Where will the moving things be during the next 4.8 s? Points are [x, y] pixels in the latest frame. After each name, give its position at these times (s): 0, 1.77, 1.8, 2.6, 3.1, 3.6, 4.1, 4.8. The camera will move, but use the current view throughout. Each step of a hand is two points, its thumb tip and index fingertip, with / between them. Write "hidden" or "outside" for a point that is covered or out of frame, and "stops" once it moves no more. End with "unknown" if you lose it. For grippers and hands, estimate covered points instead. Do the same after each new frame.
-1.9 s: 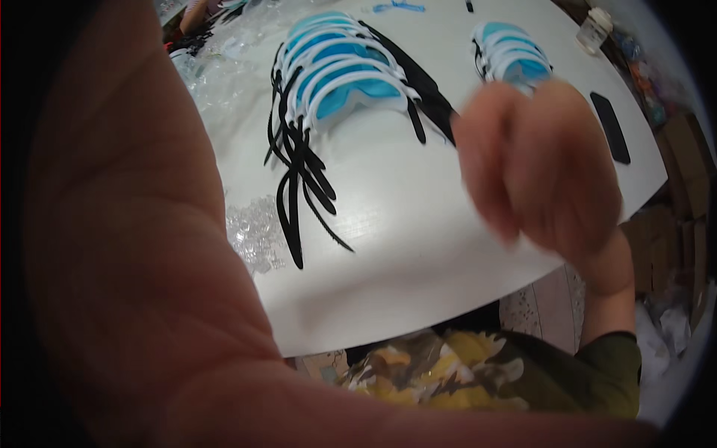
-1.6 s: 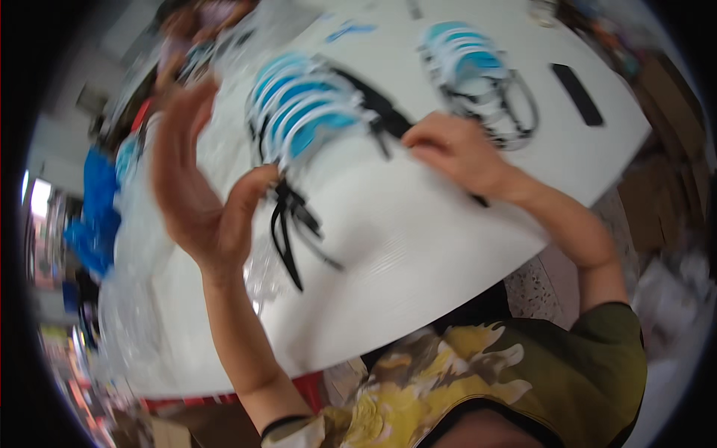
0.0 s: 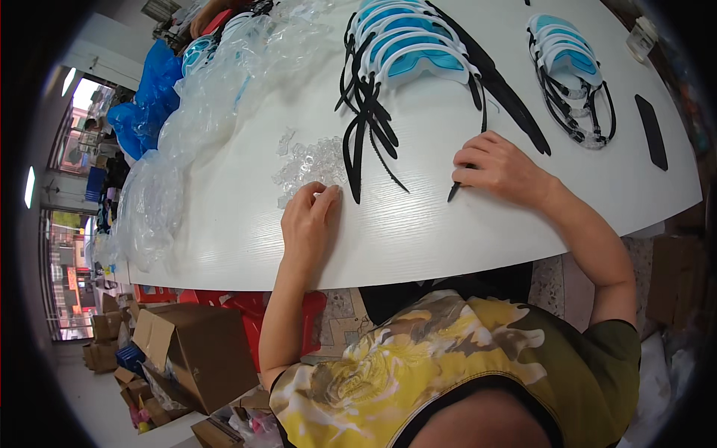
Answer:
blue and white swim goggles with black strap: [428, 63] [431, 56] [432, 56] [430, 59] [415, 60] [414, 69] [422, 64] [427, 70]
small clear plastic strap clip: hidden [420, 140] [422, 140] [442, 153] [454, 148] [467, 143] hidden hidden
left hand: [329, 202]/[332, 190] [414, 141]/[420, 124] [416, 142]/[422, 125] [440, 160]/[436, 144] [449, 154]/[440, 149] [419, 138]/[421, 137] [314, 160]/[308, 146] [414, 111]/[417, 104]
right hand: [471, 181]/[470, 171] [464, 145]/[467, 142] [463, 146]/[468, 143] [454, 156]/[459, 144] [453, 163]/[452, 138] [457, 163]/[453, 140] [447, 146]/[442, 133] [463, 117]/[455, 115]

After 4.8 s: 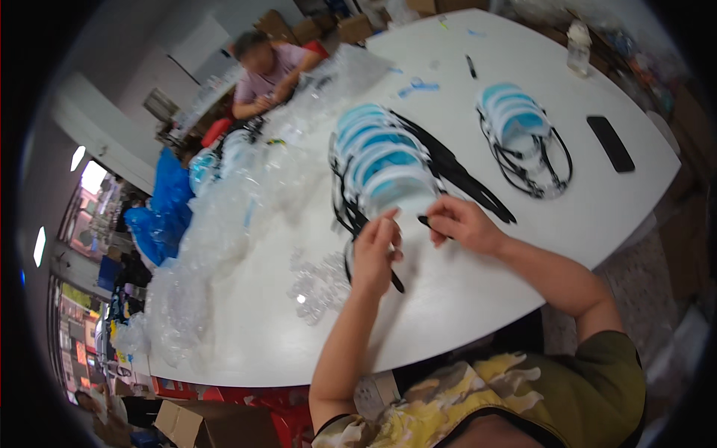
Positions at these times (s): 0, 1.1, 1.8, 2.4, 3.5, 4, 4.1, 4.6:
left hand: [395, 223]/[397, 215] [401, 236]/[404, 226] [403, 237]/[405, 230] [408, 240]/[408, 230] [409, 238]/[406, 229] [410, 236]/[413, 229] stops
right hand: [434, 219]/[428, 218] [422, 238]/[422, 242] [422, 239]/[421, 244] [423, 240]/[424, 248] [423, 241]/[426, 249] [425, 234]/[426, 242] stops

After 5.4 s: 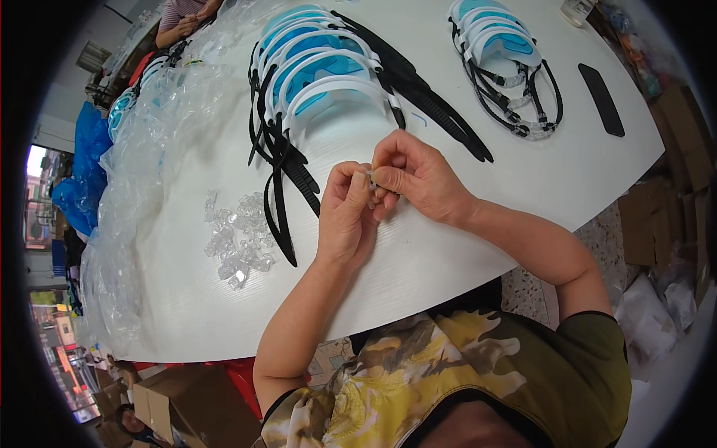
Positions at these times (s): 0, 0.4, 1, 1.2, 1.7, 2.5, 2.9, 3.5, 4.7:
clear plastic strap buckle: [371, 179] [362, 173] [364, 173] [359, 174] [356, 177] [371, 181] [369, 178] [367, 171] hidden
left hand: [360, 173]/[365, 171] [352, 174]/[351, 170] [351, 171]/[353, 168] [342, 169]/[348, 168] [341, 168]/[340, 162] [356, 171]/[358, 168] [351, 172]/[353, 167] [370, 174]/[361, 158] [391, 187]/[390, 164]
right hand: [375, 169]/[376, 170] [375, 176]/[378, 167] [378, 164]/[381, 154] [377, 163]/[373, 157] [376, 170]/[376, 170] [374, 172]/[369, 169] [374, 185]/[370, 174] [386, 181]/[393, 170] [377, 171]/[371, 166]

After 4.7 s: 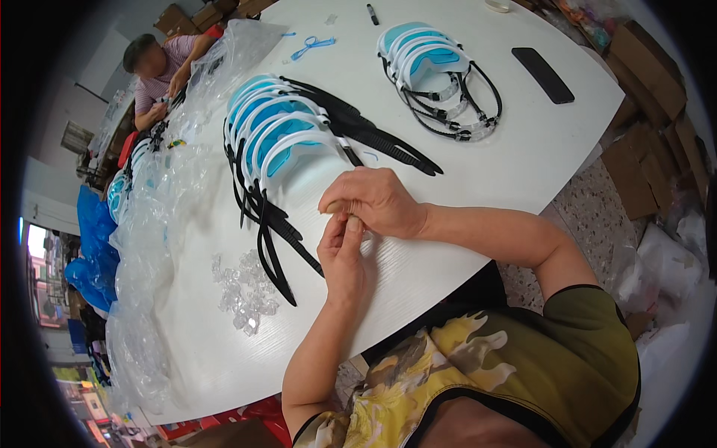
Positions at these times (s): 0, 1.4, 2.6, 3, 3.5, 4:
clear plastic strap buckle: hidden hidden [368, 168] [405, 157] [381, 174] [389, 180]
left hand: [354, 220]/[352, 201] [348, 202]/[324, 170] [362, 173]/[357, 169] [337, 171]/[331, 165] [386, 190]/[371, 171] [380, 184]/[371, 167]
right hand: [336, 211]/[329, 208] [344, 185]/[334, 162] [371, 181]/[369, 160] [394, 168]/[390, 151] [384, 183]/[375, 161] [388, 162]/[383, 175]

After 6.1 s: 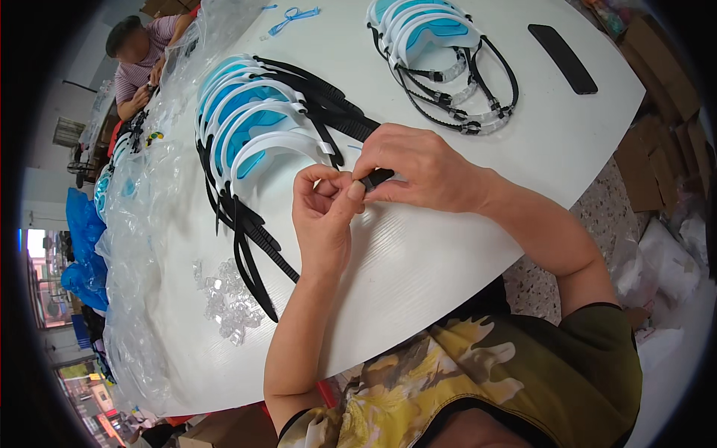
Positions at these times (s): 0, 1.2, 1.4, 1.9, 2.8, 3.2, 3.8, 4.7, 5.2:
blue and white swim goggles with black strap: [276, 151] [274, 157] [274, 154] [270, 152] [265, 155] [267, 154] [260, 157] [247, 170] [255, 159]
small clear plastic strap clip: hidden [354, 171] [356, 169] hidden hidden [353, 165] [360, 199] hidden hidden
clear plastic strap buckle: hidden [399, 147] [400, 145] [389, 161] [358, 189] [355, 198] [350, 222] [323, 213] [334, 193]
left hand: [354, 184]/[335, 174] [343, 178]/[336, 182] [347, 181]/[340, 175] [365, 186]/[352, 159] [377, 189]/[366, 190] [367, 211]/[358, 215] [355, 231]/[350, 226] [271, 301]/[260, 301] [273, 307]/[257, 297]
right hand: [372, 201]/[364, 171] [389, 169]/[386, 154] [391, 168]/[388, 155] [386, 176]/[384, 161] [357, 176]/[348, 175] [356, 180]/[352, 172] [370, 218]/[349, 185] [315, 241]/[345, 215] [325, 221]/[347, 201]

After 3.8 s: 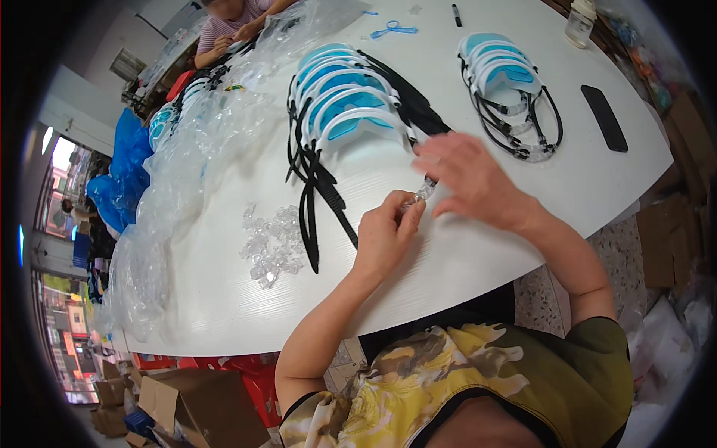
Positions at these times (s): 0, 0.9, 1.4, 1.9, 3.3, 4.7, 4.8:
blue and white swim goggles with black strap: [361, 123] [354, 126] [359, 122] [359, 120] [351, 141] [365, 136] [367, 134]
clear plastic strap buckle: [417, 197] [403, 179] [413, 168] [411, 173] [396, 200] [396, 188] [398, 189]
left hand: [420, 204]/[414, 202] [315, 253]/[305, 251] [317, 258]/[306, 244] [299, 240]/[296, 240] [286, 272]/[283, 261] [338, 211]/[346, 199] [342, 212]/[348, 196]
right hand: [437, 194]/[434, 159] [391, 198]/[418, 187] [401, 186]/[420, 179] [401, 188]/[416, 180] [390, 209]/[383, 198] [385, 205]/[388, 195] [388, 205]/[390, 194]

